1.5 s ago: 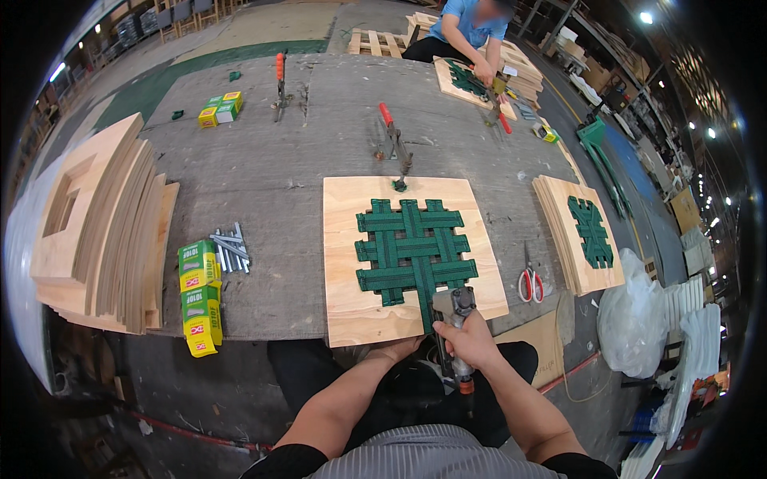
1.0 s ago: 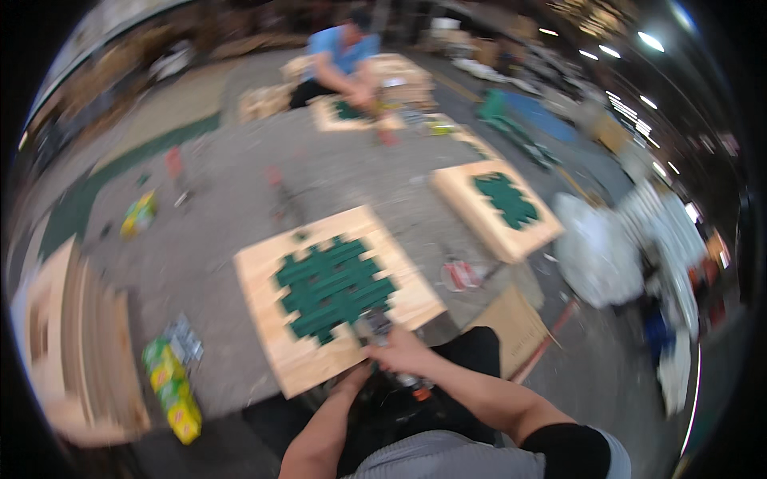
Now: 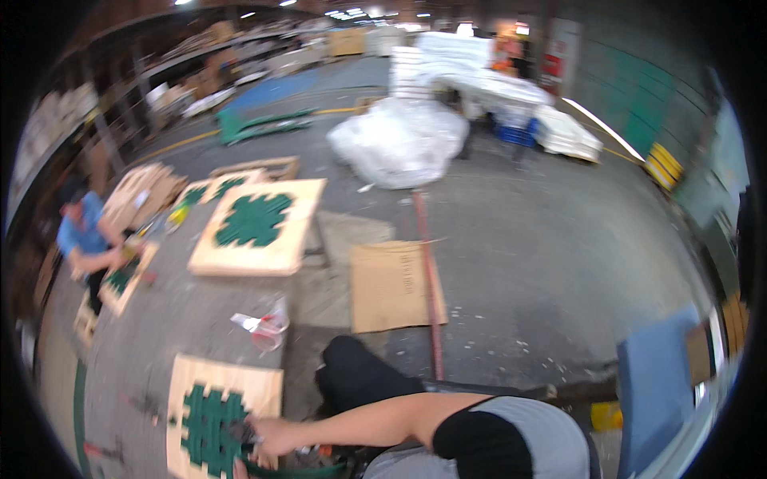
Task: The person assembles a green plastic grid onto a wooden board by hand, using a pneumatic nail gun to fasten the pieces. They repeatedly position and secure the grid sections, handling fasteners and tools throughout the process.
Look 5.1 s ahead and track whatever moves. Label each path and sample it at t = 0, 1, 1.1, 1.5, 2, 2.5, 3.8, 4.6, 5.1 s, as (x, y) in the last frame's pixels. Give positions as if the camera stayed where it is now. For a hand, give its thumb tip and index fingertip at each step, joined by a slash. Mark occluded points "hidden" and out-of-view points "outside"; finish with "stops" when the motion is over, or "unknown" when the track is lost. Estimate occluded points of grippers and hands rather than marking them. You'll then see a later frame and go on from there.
pneumatic staple gun: (266, 439) (266, 435) (266, 435) (267, 434) (267, 440) (266, 442) (225, 365) stops
red-handled scissors: (261, 328) (261, 328) (261, 328) (261, 328) (261, 328) (261, 328) (259, 326) (256, 418) (257, 424)
long green webbing strap: (266, 469) (276, 456) (276, 456) (275, 454) (275, 452) (273, 452) (257, 442) (268, 459) (266, 462)
left hand: (234, 458)/(241, 446) (229, 431)/(239, 425) (228, 430)/(239, 424) (227, 426)/(238, 421) (227, 425)/(238, 419) (227, 426)/(238, 420) (264, 441)/(264, 446) (222, 437)/(235, 435) (224, 441)/(237, 439)
right hand: (259, 455)/(245, 431) (265, 441)/(265, 433) (265, 440)/(265, 433) (268, 441)/(262, 429) (266, 444)/(262, 434) (266, 446)/(262, 437) (278, 328)/(272, 309) (282, 413)/(264, 398) (280, 415)/(263, 409)

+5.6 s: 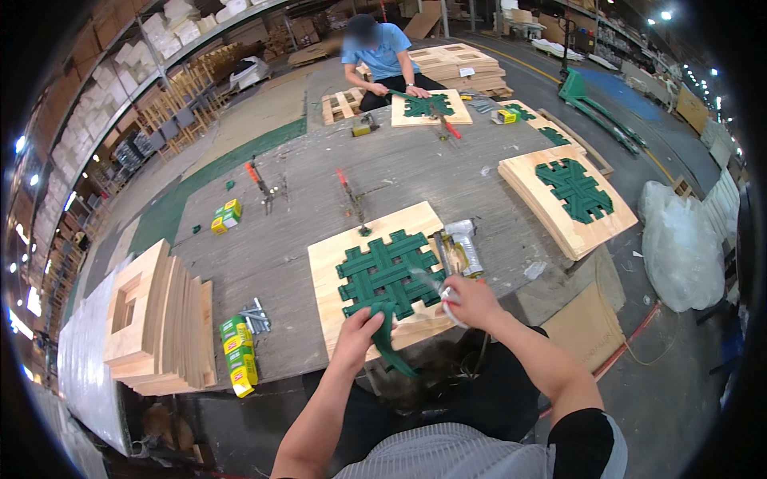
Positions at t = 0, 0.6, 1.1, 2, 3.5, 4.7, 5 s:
pneumatic staple gun: (461, 253) (454, 250) (490, 235) (499, 240) stops
red-handled scissors: (441, 293) (511, 252) stops
long green webbing strap: (385, 341) (371, 353) (362, 345) (389, 336) (406, 366) (423, 302) (396, 291)
left hand: (379, 316)/(386, 316) (363, 343)/(361, 329) (355, 341)/(354, 326) (368, 332)/(367, 311) (366, 336)/(398, 320) (390, 285)/(382, 287) (378, 275)/(376, 276)
right hand: (445, 302)/(449, 285) (459, 253)/(472, 245) (488, 237)/(502, 224) (378, 351)/(375, 345) (407, 379)/(406, 390) (393, 305)/(390, 296) (387, 294)/(389, 294)

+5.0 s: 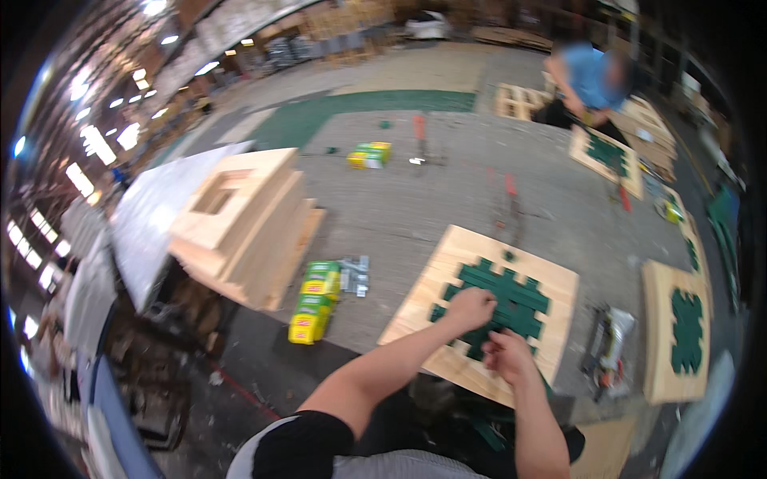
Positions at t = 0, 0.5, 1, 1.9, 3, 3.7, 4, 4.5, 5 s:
long green webbing strap: (503, 333) (504, 320) (506, 318) (510, 348) (516, 354) (511, 342) stops
left hand: (497, 307)/(494, 305) (487, 296)/(492, 297) (491, 295)/(493, 294) (481, 255)/(482, 251) (486, 252)/(481, 256) (487, 273)/(486, 279) (485, 277)/(484, 282) (472, 281)/(472, 275) (474, 284)/(473, 266)
right hand: (496, 333)/(497, 333) (517, 303)/(507, 315) (499, 304)/(504, 317) (544, 390)/(554, 383) (537, 401)/(543, 408) (508, 286)/(509, 275) (496, 284)/(496, 274) (488, 275)/(488, 272) (477, 261)/(481, 259)

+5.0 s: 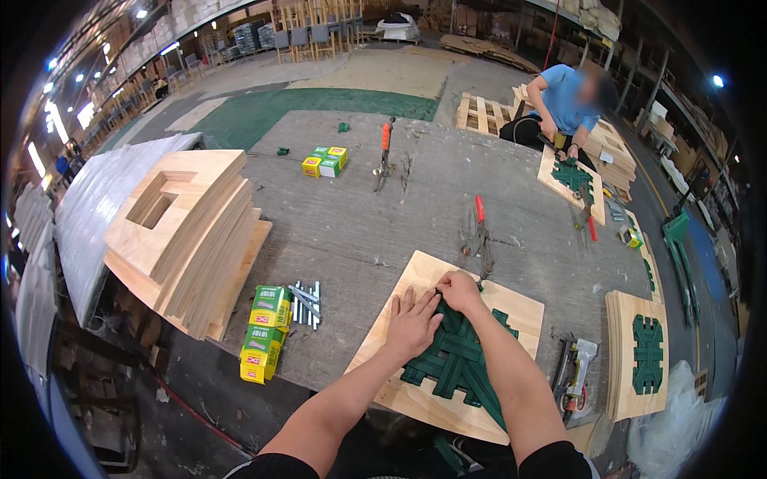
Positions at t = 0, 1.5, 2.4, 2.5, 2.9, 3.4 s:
pneumatic staple gun: (576, 372) (578, 337) (469, 300) (470, 299) (464, 300) (461, 303)
right hand: (438, 285)/(441, 283) (573, 318)/(578, 316) (447, 291)/(453, 288) (446, 291)/(453, 288) (440, 295)/(447, 292) (438, 299)/(444, 296)

